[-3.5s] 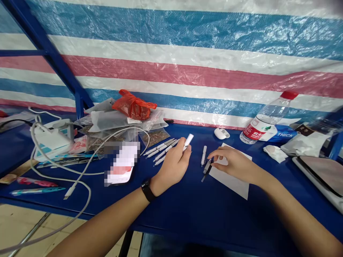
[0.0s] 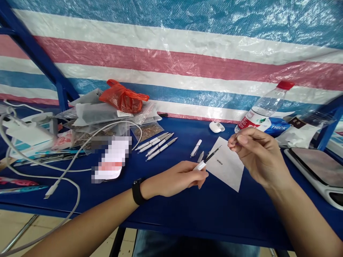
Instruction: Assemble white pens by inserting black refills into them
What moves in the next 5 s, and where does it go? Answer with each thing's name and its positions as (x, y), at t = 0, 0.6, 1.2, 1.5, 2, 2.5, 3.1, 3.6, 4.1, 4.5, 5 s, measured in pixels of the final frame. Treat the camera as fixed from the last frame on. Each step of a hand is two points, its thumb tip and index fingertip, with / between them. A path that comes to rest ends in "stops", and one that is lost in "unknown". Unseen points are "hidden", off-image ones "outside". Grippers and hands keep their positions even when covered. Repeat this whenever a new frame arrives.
white pen barrel: (200, 166) (202, 168) (190, 154) (190, 154) (202, 158) (206, 163) (195, 162) (194, 160) (197, 165) (199, 163) (200, 161)
black pen refill: (213, 154) (215, 157) (194, 139) (198, 140) (213, 151) (217, 158) hidden hidden hidden hidden hidden
grey pen grip section: hidden hidden (185, 176) (194, 161) (246, 135) (239, 143) (210, 155) (204, 156) (206, 162) (206, 162) (205, 159)
left hand: (210, 173)/(199, 188) (214, 174)/(199, 190) (199, 162)/(194, 168) (196, 169)/(206, 148) (208, 157)/(220, 161) (211, 160)/(218, 177) (206, 164)/(200, 171) (203, 163)/(195, 163) (204, 168)/(198, 164) (199, 167)/(198, 162) (201, 164)/(194, 162)
right hand: (234, 135)/(236, 141) (228, 143)/(232, 147) (199, 164)/(200, 159) (191, 165)/(190, 164) (248, 131)/(250, 136) (238, 138)/(242, 141) (207, 157)/(208, 156) (206, 150)/(210, 162) (206, 147)/(217, 170) (199, 149)/(217, 170) (200, 148)/(216, 167)

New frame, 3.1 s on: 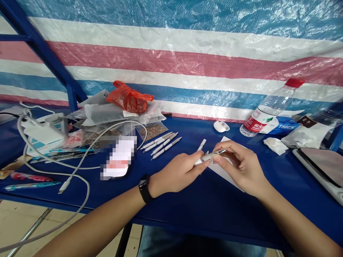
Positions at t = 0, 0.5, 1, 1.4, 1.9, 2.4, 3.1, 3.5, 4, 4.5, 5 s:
white pen barrel: (200, 161) (199, 160) (202, 164) (204, 163) (204, 161) (163, 162) (171, 150) stops
white pen barrel: (202, 145) (202, 145) (202, 145) (202, 145) (202, 145) (202, 145) (213, 151) (209, 141) (212, 153) (211, 152) (206, 151)
black pen refill: hidden hidden hidden hidden hidden (206, 165) (198, 173) (193, 178) (213, 162) (211, 163) (208, 164)
grey pen grip section: (206, 156) (206, 156) (206, 156) (206, 156) (206, 156) (206, 156) (200, 154) (196, 154) (202, 168) stops
grey pen grip section: (214, 155) (209, 156) (211, 162) (210, 162) (209, 159) (195, 151) (179, 142) stops
left hand: (211, 163)/(204, 170) (208, 163)/(200, 163) (209, 167)/(203, 164) (203, 166)/(202, 161) (206, 164)/(198, 161) (201, 151)/(189, 147) (199, 155)/(196, 153) (209, 151)/(201, 159) (219, 167)/(207, 168) (218, 166)/(206, 167) (221, 169)/(205, 165)
right hand: (212, 157)/(213, 156) (211, 150)/(215, 161) (211, 147)/(222, 170) (204, 148)/(222, 170) (205, 148)/(221, 167) (226, 139)/(231, 146) (224, 163)/(226, 167) (220, 159)/(222, 162) (226, 146)/(230, 148) (217, 155)/(219, 157) (211, 159)/(212, 158)

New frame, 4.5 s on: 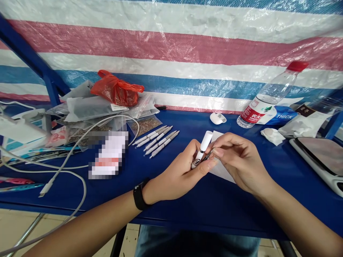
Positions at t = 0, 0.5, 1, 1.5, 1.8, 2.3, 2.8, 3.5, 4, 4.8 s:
white pen barrel: (204, 146) (199, 144) (211, 153) (210, 152) (205, 154) (197, 145) (194, 144) (204, 153) (201, 152) (200, 152)
black pen refill: (207, 156) (204, 158) (255, 124) (248, 129) (221, 142) (204, 127) (204, 128) (220, 143) hidden hidden
grey pen grip section: (196, 163) (196, 164) hidden hidden hidden hidden (203, 148) (251, 125) (217, 141) (214, 146)
left hand: (214, 160)/(201, 162) (217, 163)/(199, 159) (214, 158)/(199, 166) (212, 156)/(198, 166) (211, 157)/(198, 168) (206, 148)/(198, 158) (205, 160)/(192, 154) (209, 154)/(196, 166) (206, 154)/(195, 164) (203, 154)/(196, 161)
right hand: (213, 149)/(215, 150) (206, 153)/(207, 151) (269, 113)/(282, 115) (266, 119)/(276, 117) (224, 137)/(225, 136) (208, 147)/(213, 145) (209, 145)/(213, 147) (258, 117)/(265, 126) (219, 138)/(221, 139) (218, 132)/(224, 157)

